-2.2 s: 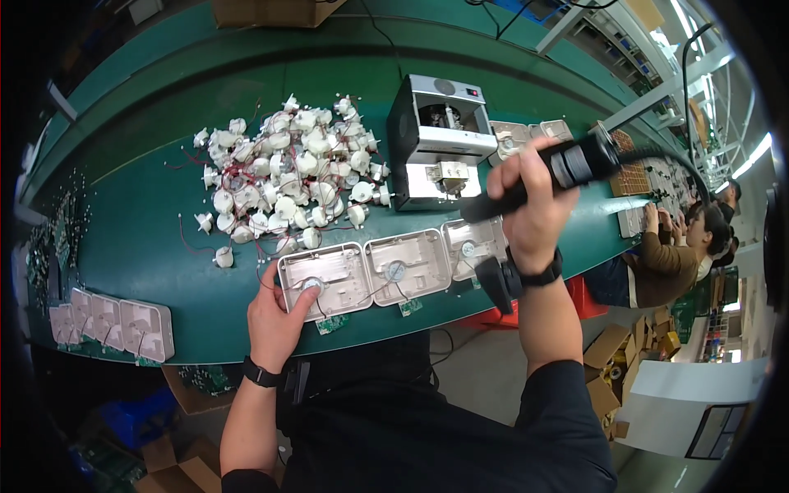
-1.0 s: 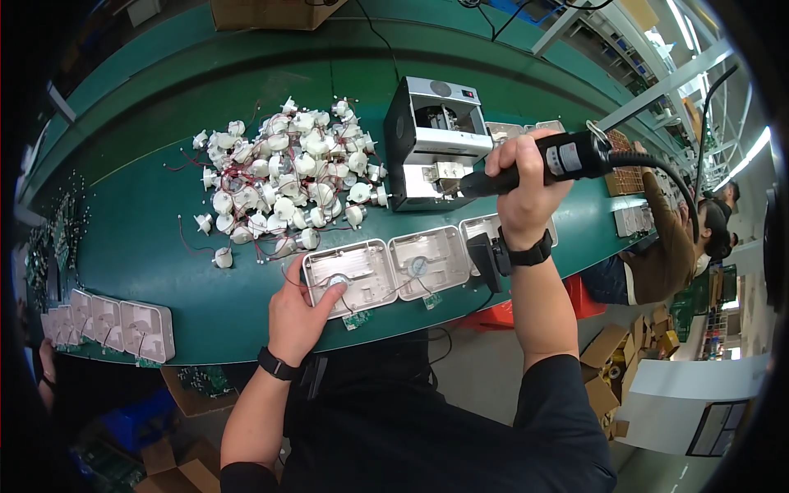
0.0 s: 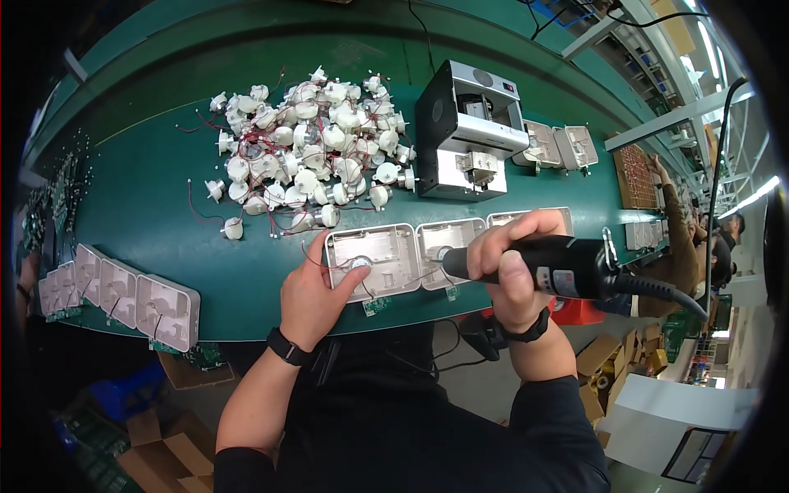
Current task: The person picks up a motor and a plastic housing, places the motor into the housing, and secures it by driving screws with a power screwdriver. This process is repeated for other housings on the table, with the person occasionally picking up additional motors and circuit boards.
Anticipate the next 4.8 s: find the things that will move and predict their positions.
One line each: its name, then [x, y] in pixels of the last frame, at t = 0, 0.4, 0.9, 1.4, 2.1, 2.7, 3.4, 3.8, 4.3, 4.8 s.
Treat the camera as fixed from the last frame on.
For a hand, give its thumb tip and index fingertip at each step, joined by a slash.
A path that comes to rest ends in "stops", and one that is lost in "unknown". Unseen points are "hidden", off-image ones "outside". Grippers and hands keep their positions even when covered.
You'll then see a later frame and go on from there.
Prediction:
black power screwdriver: [530, 265] [509, 257] [583, 168] [518, 254] [585, 195] [505, 268] [526, 226] [441, 269] [272, 200] [319, 199]
white plastic housing: [372, 260] [371, 259] [401, 255] [403, 255] [409, 253] [411, 251] [423, 245] stops
left hand: [364, 272]/[328, 235] [363, 268]/[328, 231] [392, 264]/[355, 226] [396, 265]/[364, 228] [403, 269]/[365, 221] [406, 266]/[372, 222] [376, 283]/[354, 244] [404, 326]/[391, 276] [305, 302]/[308, 271] [328, 272]/[325, 252]
right hand: [505, 256]/[519, 226] [470, 247]/[490, 225] [572, 138]/[579, 129] [485, 242]/[501, 217] [574, 169]/[583, 153] [474, 257]/[493, 222] [528, 184]/[513, 166] [446, 207]/[417, 233] [536, 200]/[541, 196] [414, 245]/[442, 239]

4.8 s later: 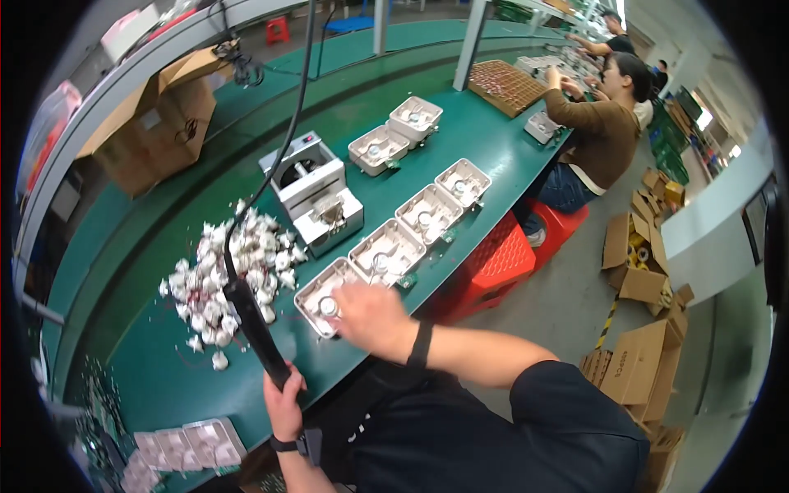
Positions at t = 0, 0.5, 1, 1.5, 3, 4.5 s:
black power screwdriver: [256, 333] [251, 337] [262, 337] [274, 348] [218, 473] [384, 235]
white plastic housing: [330, 296] [353, 280] [419, 204] [436, 189] [463, 198] [463, 198]
white plastic housing: [387, 253] [399, 239] [459, 177] [472, 166] [495, 176] [495, 176]
white plastic housing: [429, 213] [429, 213] [486, 151] [499, 146] [517, 160] [517, 160]
white plastic housing: [464, 182] [464, 182] [507, 133] [517, 131] [533, 147] [533, 147]
white plastic housing: [215, 442] [215, 442] hidden hidden [249, 467] [363, 298]
white plastic housing: [178, 449] hidden hidden hidden [208, 474] [314, 344]
white plastic housing: [150, 450] hidden hidden hidden [176, 486] [269, 394]
white plastic housing: hidden hidden hidden hidden outside [219, 426]
left hand: [295, 374]/[286, 362] [292, 374]/[283, 362] [304, 379]/[296, 365] [314, 389]/[303, 374] [192, 485]/[193, 489] [248, 418]/[236, 412]
right hand: [330, 320]/[342, 302] [340, 321]/[344, 308] [413, 233]/[413, 225] [424, 210]/[431, 207] [227, 451]/[225, 429] [384, 220]/[394, 205]

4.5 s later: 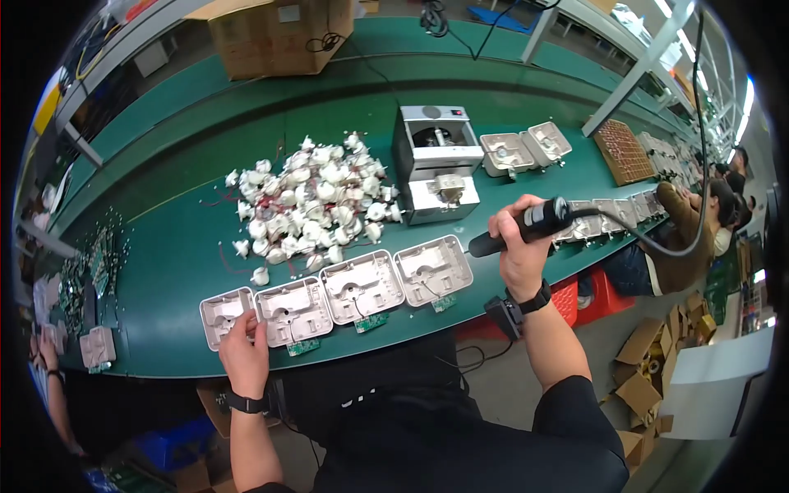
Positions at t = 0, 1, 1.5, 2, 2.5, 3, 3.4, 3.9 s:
black power screwdriver: [520, 228] [491, 191] stops
white plastic housing: [433, 270] [455, 276] stops
white plastic housing: [362, 287] [392, 288] stops
white plastic housing: [293, 312] [323, 311] stops
white plastic housing: [229, 318] [260, 326] stops
small white wired motor: hidden hidden [366, 236] [390, 188] [417, 248] [402, 327] [461, 280] [449, 275]
small white wired motor: hidden hidden hidden [247, 249] [243, 263] [379, 329] [393, 324] [375, 338]
small white wired motor: hidden hidden hidden hidden [238, 289] [368, 341] [380, 340] [354, 351]
left hand: [262, 324]/[253, 313] [262, 284]/[253, 270] [258, 243]/[260, 241] [249, 260]/[241, 242] [225, 241]/[249, 235] [401, 344]/[404, 319] [408, 338]/[408, 308] [379, 353]/[385, 320]
right hand: [502, 214]/[515, 206] [467, 163]/[474, 151] [378, 247]/[369, 242] [397, 205]/[392, 176] [425, 257]/[415, 237] [419, 338]/[411, 311] [467, 293]/[468, 276] [457, 283]/[449, 275]

